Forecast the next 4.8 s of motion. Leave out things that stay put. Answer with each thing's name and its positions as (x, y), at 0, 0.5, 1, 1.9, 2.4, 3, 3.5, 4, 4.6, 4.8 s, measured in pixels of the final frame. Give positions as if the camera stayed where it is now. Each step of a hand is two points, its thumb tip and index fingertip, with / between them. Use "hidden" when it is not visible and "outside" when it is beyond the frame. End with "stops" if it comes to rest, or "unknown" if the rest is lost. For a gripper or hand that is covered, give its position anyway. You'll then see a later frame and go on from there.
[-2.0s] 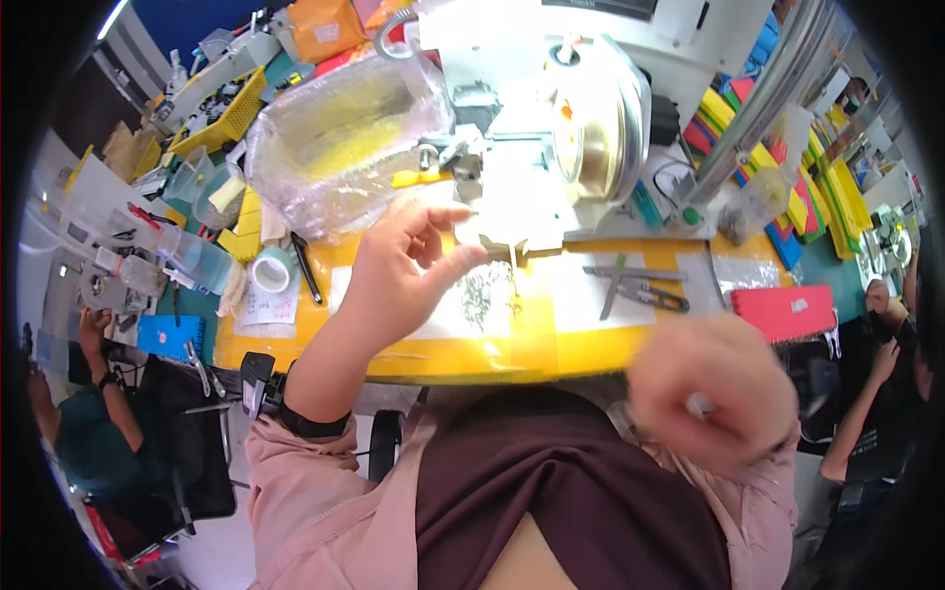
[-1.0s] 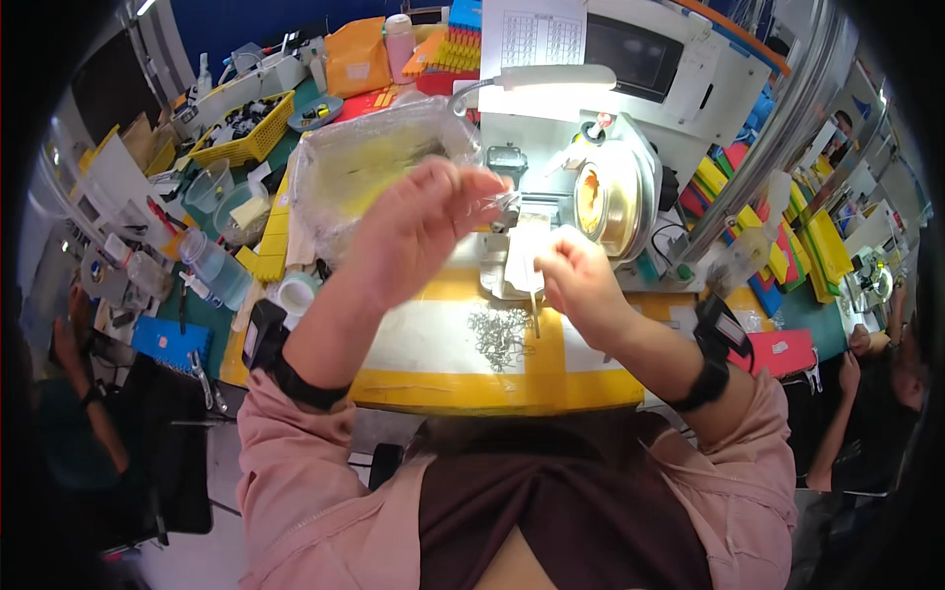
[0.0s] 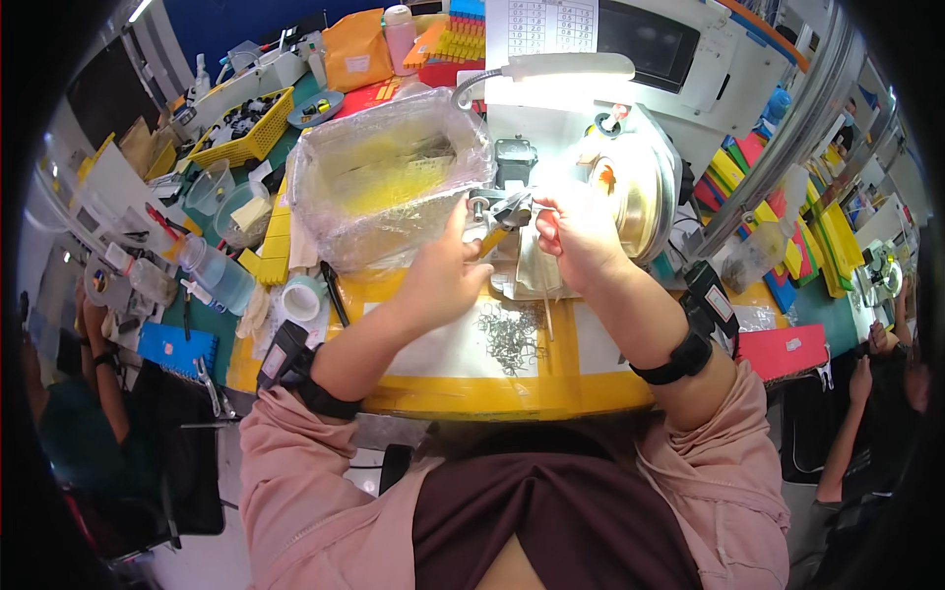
thin clear fishing line: (529, 201) (532, 202) (528, 203) hidden hidden hidden hidden hidden (755, 247) (760, 260)
left hand: (486, 269)/(461, 200) (490, 259)/(459, 177) (480, 275)/(443, 194) (469, 270)/(435, 204) (455, 280)/(445, 242) (449, 262)/(455, 262) (483, 268)/(479, 234) (589, 309)/(604, 289) (755, 273)/(753, 250) (738, 282)/(729, 282)
right hand: (544, 186)/(538, 191) (538, 180)/(537, 188) (550, 206)/(539, 195) (623, 344)/(583, 350) (741, 248)/(734, 262) (784, 227)/(782, 226) (804, 167)/(800, 168) (787, 212)/(779, 217) (774, 236)/(761, 232) (796, 229)/(788, 230)

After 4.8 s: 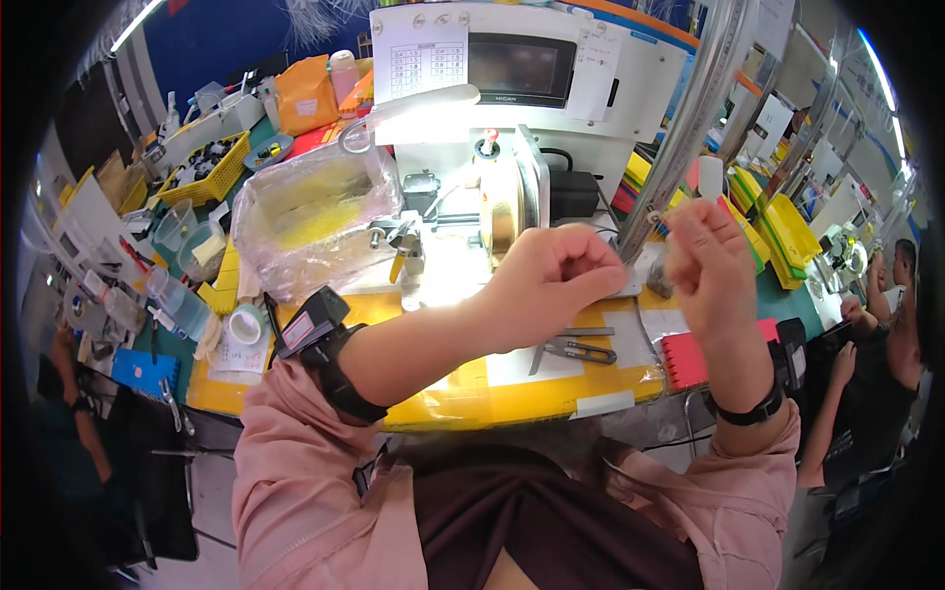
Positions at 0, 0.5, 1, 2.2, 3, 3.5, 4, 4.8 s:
thin clear fishing line: (644, 251) (678, 219) (662, 226) (550, 286) hidden hidden (381, 224) hidden
left hand: (620, 277)/(612, 279) (667, 303)/(672, 207) (645, 220)/(650, 236) (510, 285)/(515, 291) (472, 233)/(466, 204) (401, 236)/(394, 243) (366, 222)/(354, 234) (365, 246)/(368, 245)
right hand: (683, 212)/(674, 215) (702, 218)/(687, 212) (692, 219)/(674, 213) (595, 285)/(596, 288) (516, 219)/(505, 204) (544, 217)/(532, 213) (564, 210)/(562, 214) (668, 210)/(666, 213)

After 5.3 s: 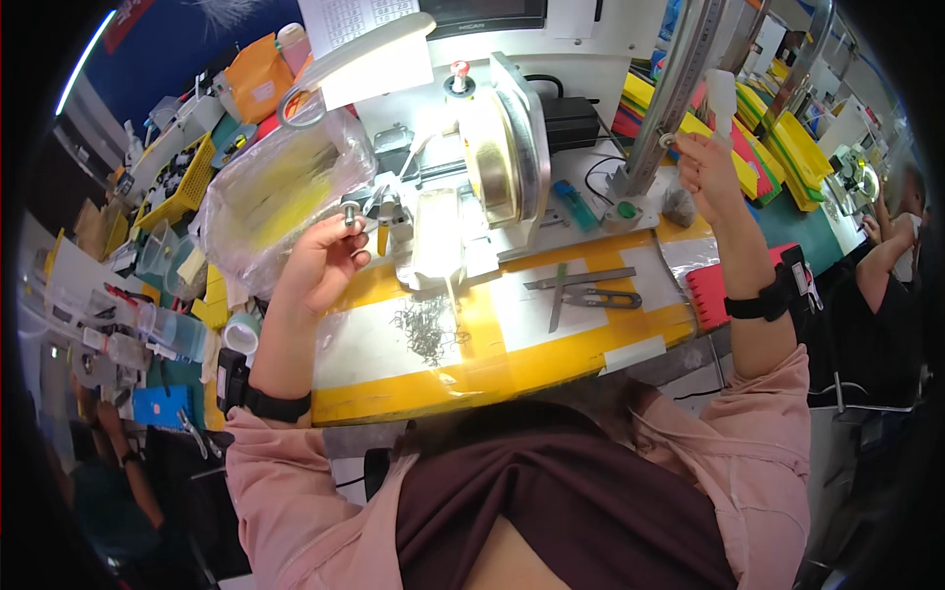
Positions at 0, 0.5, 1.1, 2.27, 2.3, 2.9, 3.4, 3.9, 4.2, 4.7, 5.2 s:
thin white stick: (452, 295) (452, 295) (452, 295) (452, 295) (452, 295) (447, 283) (517, 266) (482, 225) (498, 250) (442, 290) (446, 300)
thin clear fishing line: hidden hidden (386, 195) (416, 163) (416, 165) (421, 235) (422, 233) (419, 222) (410, 232) (412, 227) (404, 231)
left hand: (349, 221)/(352, 219) (336, 202)/(343, 179) (374, 174)/(362, 187) (414, 160)/(405, 172) (415, 161)/(407, 172) (405, 232)/(405, 232) (408, 239)/(404, 241) (411, 234)/(405, 233) (406, 238)/(399, 237) (411, 235)/(402, 232) (392, 232)/(390, 234)
right hand: (678, 135)/(678, 146) (645, 197)/(654, 176) (405, 233)/(402, 244) (417, 158)/(423, 148) (417, 156)/(423, 146) (465, 308)/(437, 287) (536, 281)/(524, 258) (489, 241)/(482, 216) (505, 265)/(500, 249) (463, 344)/(460, 313) (465, 365)/(454, 319)

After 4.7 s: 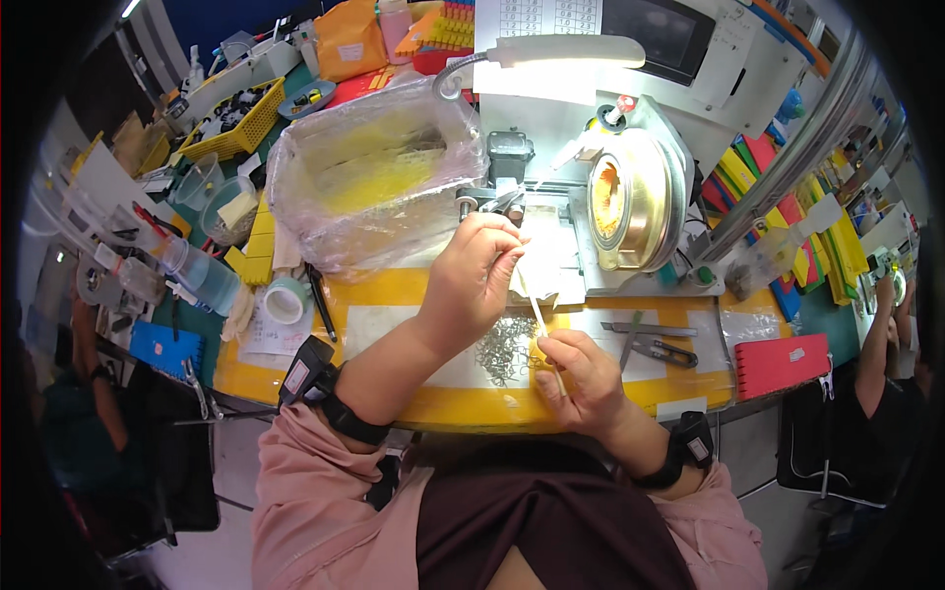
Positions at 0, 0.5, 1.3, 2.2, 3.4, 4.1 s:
left hand: (521, 251)/(515, 245) (508, 243)/(506, 245) (459, 210)/(462, 219) (427, 200)/(421, 168) (460, 216)/(460, 216) (464, 214)/(457, 224)
right hand: (541, 371)/(547, 340) (534, 391)/(540, 344) (537, 378)/(537, 340) (541, 370)/(545, 332) (552, 389)/(563, 371) (548, 394)/(554, 378)

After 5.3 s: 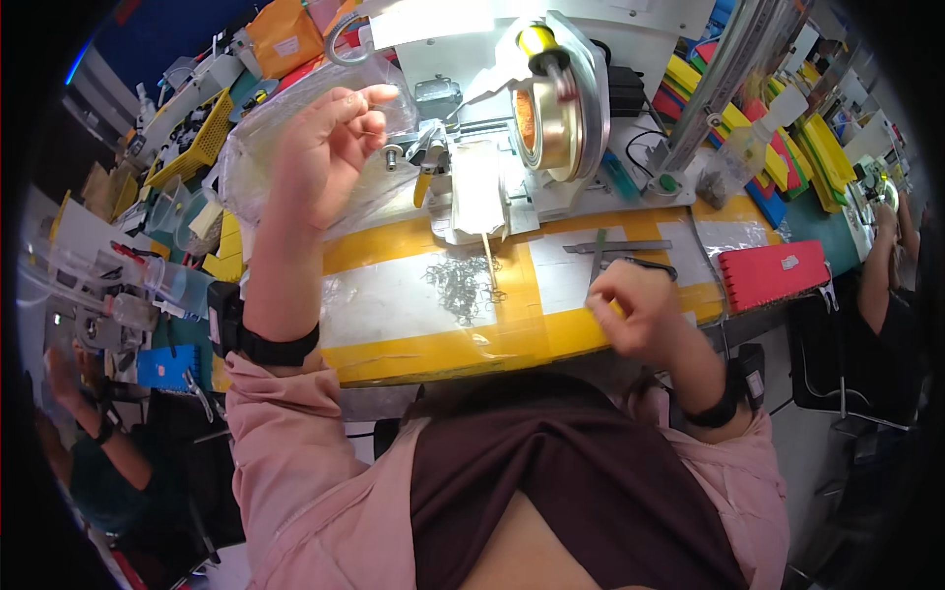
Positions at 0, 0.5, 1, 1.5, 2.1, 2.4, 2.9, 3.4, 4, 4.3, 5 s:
flat metal blade with green end: (598, 252) (598, 252) (598, 252) (592, 253) (467, 153) (448, 143) (454, 149) (568, 256) hidden hidden (572, 267)
yellow-handled clamp lever: (421, 189) (421, 189) (421, 189) (421, 189) (421, 189) (421, 189) (421, 189) (421, 189) (421, 189) (421, 189) (404, 169)
left hand: (353, 100)/(358, 109) (402, 78)/(402, 94) (420, 143)/(417, 131) (432, 110)/(419, 103) (413, 81)/(436, 87) (425, 96)/(444, 96) (434, 120)/(436, 127) (308, 107)/(303, 105) (288, 96)/(269, 83) (325, 118)/(356, 125) (404, 139)/(387, 153)
right hand: (598, 301)/(600, 296) (665, 251)/(661, 242) (641, 255)/(633, 241) (623, 252)/(610, 243) (490, 194)/(484, 187) (465, 168)/(467, 159) (458, 171)/(461, 172) (593, 280)/(599, 274) (537, 290)/(546, 272) (458, 180)/(462, 170) (456, 122)/(465, 130)

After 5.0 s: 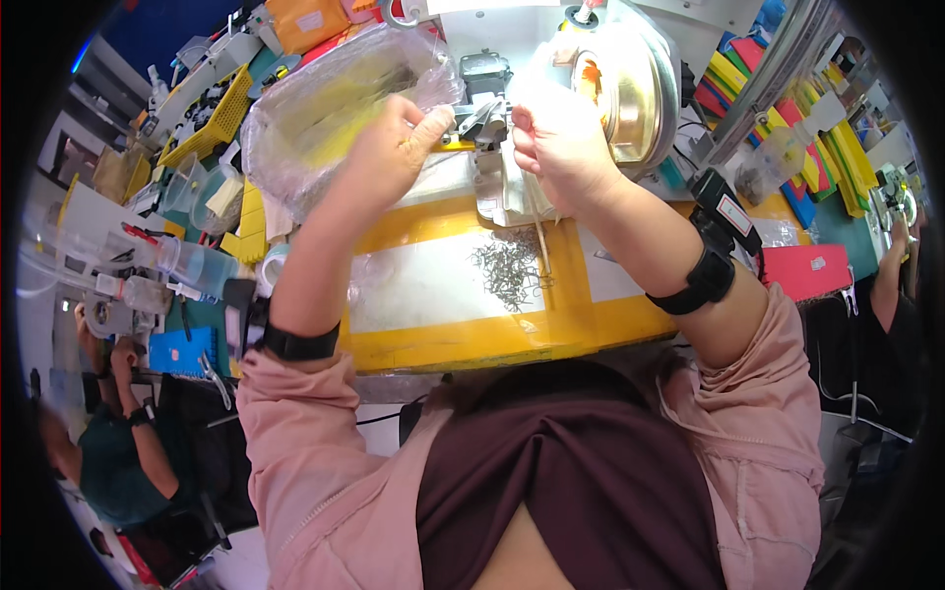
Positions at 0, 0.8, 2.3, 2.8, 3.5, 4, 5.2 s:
black thread snips: (675, 246) (675, 246) (705, 252) (608, 260) (682, 259) stops
yellow-handled clamp lever: (452, 146) hidden (429, 144) stops
left hand: (452, 115)/(427, 130) (524, 227)/(562, 140) (561, 242)/(565, 234) (563, 241)/(566, 234) (556, 228)/(567, 224) (559, 224)/(567, 220) (560, 222)/(562, 218)
right hand: (509, 100)/(520, 108) (589, 210)/(592, 234) (716, 259)/(712, 245) (593, 275)/(594, 257) (691, 274)/(691, 247) (822, 99)/(826, 117) (661, 76)/(639, 71)

